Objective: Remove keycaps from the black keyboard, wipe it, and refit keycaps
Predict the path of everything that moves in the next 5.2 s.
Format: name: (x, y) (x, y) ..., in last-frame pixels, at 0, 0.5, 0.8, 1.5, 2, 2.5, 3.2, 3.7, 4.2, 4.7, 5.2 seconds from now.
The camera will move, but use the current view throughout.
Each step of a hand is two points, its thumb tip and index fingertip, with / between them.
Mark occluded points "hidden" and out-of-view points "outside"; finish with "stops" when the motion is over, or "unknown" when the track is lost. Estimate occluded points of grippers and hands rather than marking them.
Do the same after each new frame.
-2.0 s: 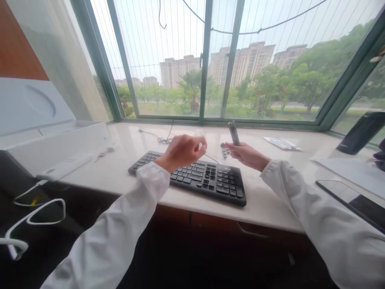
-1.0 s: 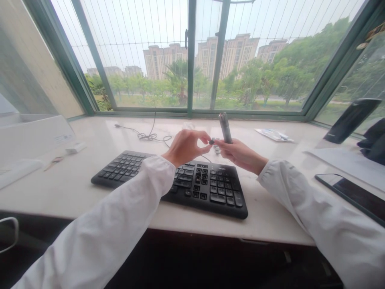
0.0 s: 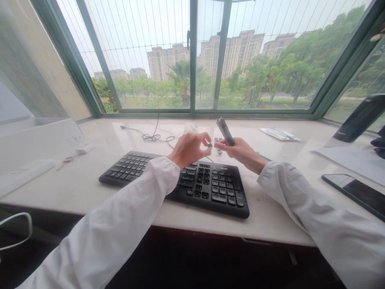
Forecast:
dark grey keycap puller tool: (226, 133) (224, 134) (224, 135) (224, 148) (225, 146) (229, 145) (224, 147) (226, 144) (227, 145) (228, 144) (224, 143)
black keycap: (209, 145) (212, 147) (211, 148) (220, 153) hidden hidden hidden hidden hidden hidden hidden
left hand: (210, 148)/(211, 143) (213, 151)/(214, 148) (213, 150)/(211, 148) (210, 150)/(206, 146) (210, 148)/(206, 146) (208, 146)/(204, 146) (206, 145)/(204, 146) (204, 144)/(202, 145) stops
right hand: (214, 144)/(217, 149) (213, 146)/(215, 150) (212, 147)/(213, 150) (225, 153)/(229, 152) (224, 153)/(227, 152) (227, 154)/(226, 151) (225, 153)/(226, 152) (225, 151)/(226, 151) (225, 151)/(225, 152) (224, 150)/(226, 149) (223, 146)/(226, 146)

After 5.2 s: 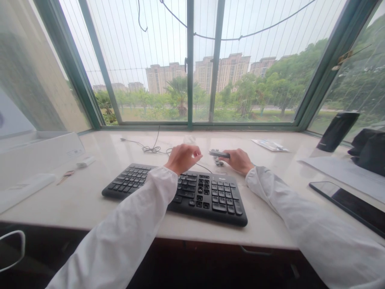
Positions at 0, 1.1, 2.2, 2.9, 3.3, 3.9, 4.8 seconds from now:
black keyboard: (178, 191) (178, 192) (178, 188) (169, 184) stops
dark grey keycap puller tool: (220, 154) (220, 149) (229, 129) (218, 171) (221, 172) (218, 170) (203, 165)
left hand: (201, 155)/(199, 157) (199, 195)/(210, 164) (203, 217)/(211, 171) (191, 186)/(194, 181) (189, 187)/(191, 186) (194, 200)/(193, 191) (198, 205)/(194, 189)
right hand: (220, 157)/(222, 157) (218, 153)/(221, 156) (221, 140)/(216, 145) (198, 191)/(203, 187) (198, 189)/(207, 187) (198, 190)/(204, 189) (193, 183)/(203, 191)

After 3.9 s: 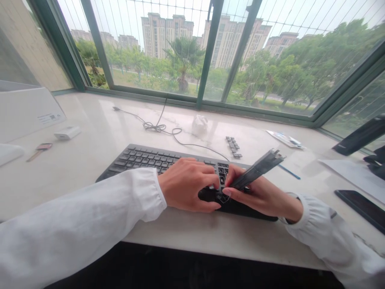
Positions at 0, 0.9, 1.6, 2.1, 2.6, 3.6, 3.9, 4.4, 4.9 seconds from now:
dark grey keycap puller tool: (256, 171) (234, 161) (234, 160) (232, 161) (235, 160) (252, 174) (248, 174) (240, 177) (243, 168)
left hand: (218, 203)/(214, 189) (221, 208)/(214, 187) (224, 215)/(216, 178) (225, 215)/(217, 178) (225, 215)/(215, 179) (226, 215)/(217, 179) (226, 218)/(217, 180) (224, 216)/(216, 180) (219, 218)/(216, 171)
right hand: (225, 192)/(230, 190) (219, 183)/(229, 193) (217, 177)/(221, 186) (217, 180)/(224, 191) (219, 178)/(225, 186) (220, 188)/(228, 197) (218, 188)/(227, 197) (213, 190)/(221, 192) (217, 183)/(226, 191)

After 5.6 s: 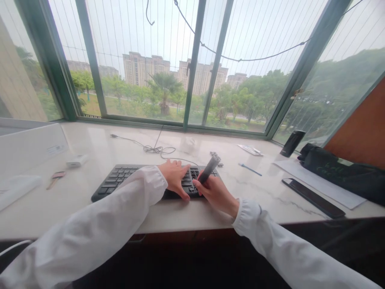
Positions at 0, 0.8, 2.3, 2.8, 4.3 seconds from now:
black keyboard: (161, 181) (155, 169) (161, 169) stops
dark grey keycap puller tool: (208, 170) (191, 152) (187, 151) (187, 152) (191, 152)
left hand: (190, 203)/(191, 167) (183, 181)/(183, 154) (186, 177)/(184, 167) (185, 175)/(184, 167) (187, 179)/(183, 168)
right hand: (195, 181)/(200, 187) (183, 163)/(187, 169) (180, 161)/(180, 164) (181, 164)/(180, 164) (181, 162)/(186, 170)

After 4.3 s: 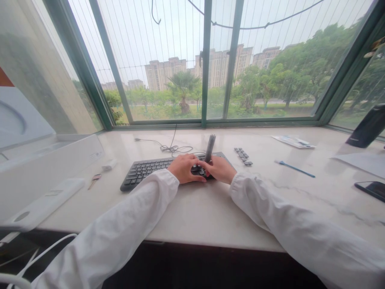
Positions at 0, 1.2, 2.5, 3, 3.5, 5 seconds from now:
left hand: (206, 182)/(202, 168) (207, 184)/(202, 170) (205, 179)/(199, 171) (205, 177)/(204, 169) (204, 176)/(202, 170) (202, 175)/(202, 167)
right hand: (198, 163)/(205, 171) (199, 168)/(199, 164) (200, 166)/(197, 168) (199, 168)/(195, 168) (200, 167)/(198, 164) (200, 168)/(198, 167)

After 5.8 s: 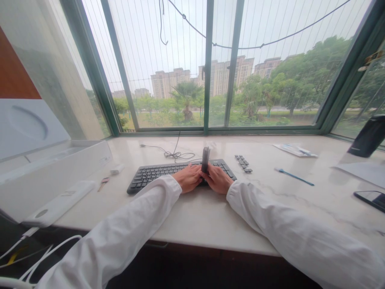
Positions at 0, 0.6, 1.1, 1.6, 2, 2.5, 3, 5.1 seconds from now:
dark grey keycap puller tool: (205, 161) (210, 154) (222, 147) (232, 144) (224, 171) (225, 167) (222, 165) hidden
black keycap: hidden (205, 199) (205, 199) (206, 170) (205, 167) (203, 163) (205, 166) hidden
left hand: (202, 180)/(210, 173) (203, 179)/(203, 180) (209, 220)/(215, 206) (208, 167)/(207, 175) (204, 164)/(203, 172) (204, 162)/(203, 163) (205, 168)/(204, 167) (240, 162)/(236, 161)
right hand: (202, 173)/(202, 172) (205, 165)/(206, 166) (215, 157)/(215, 159) (215, 153)/(216, 153) (206, 168)/(213, 162) (208, 167)/(215, 158) (208, 171)/(215, 159) unknown

